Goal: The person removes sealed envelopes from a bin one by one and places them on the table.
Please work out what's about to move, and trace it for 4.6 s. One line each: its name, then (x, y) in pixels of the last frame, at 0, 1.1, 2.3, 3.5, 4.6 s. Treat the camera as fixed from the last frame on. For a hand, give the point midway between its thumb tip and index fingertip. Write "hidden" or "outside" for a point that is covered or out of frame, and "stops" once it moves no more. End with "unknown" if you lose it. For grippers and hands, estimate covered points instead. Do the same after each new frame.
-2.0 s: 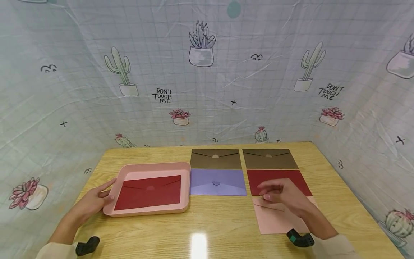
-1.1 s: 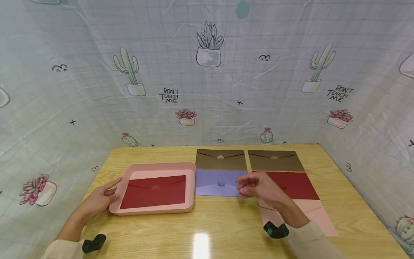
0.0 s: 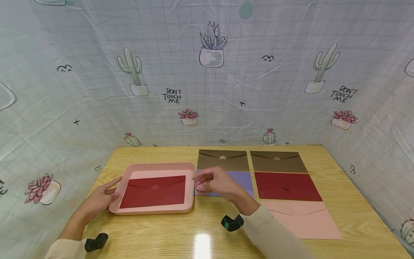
dark red envelope: (154, 191) (153, 191) (153, 185) (182, 183) (198, 188)
right hand: (194, 185) (176, 181) (176, 175) (208, 174) (223, 180)

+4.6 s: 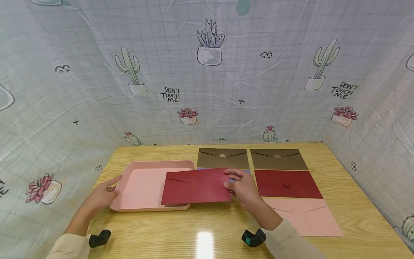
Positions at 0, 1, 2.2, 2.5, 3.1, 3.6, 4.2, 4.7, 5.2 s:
dark red envelope: (197, 186) (204, 190) (213, 195) (216, 197) (219, 198) (224, 199) (230, 204) (228, 209) (226, 212)
right hand: (222, 178) (231, 182) (240, 188) (243, 189) (247, 190) (251, 193) (256, 197) (254, 202) (252, 205)

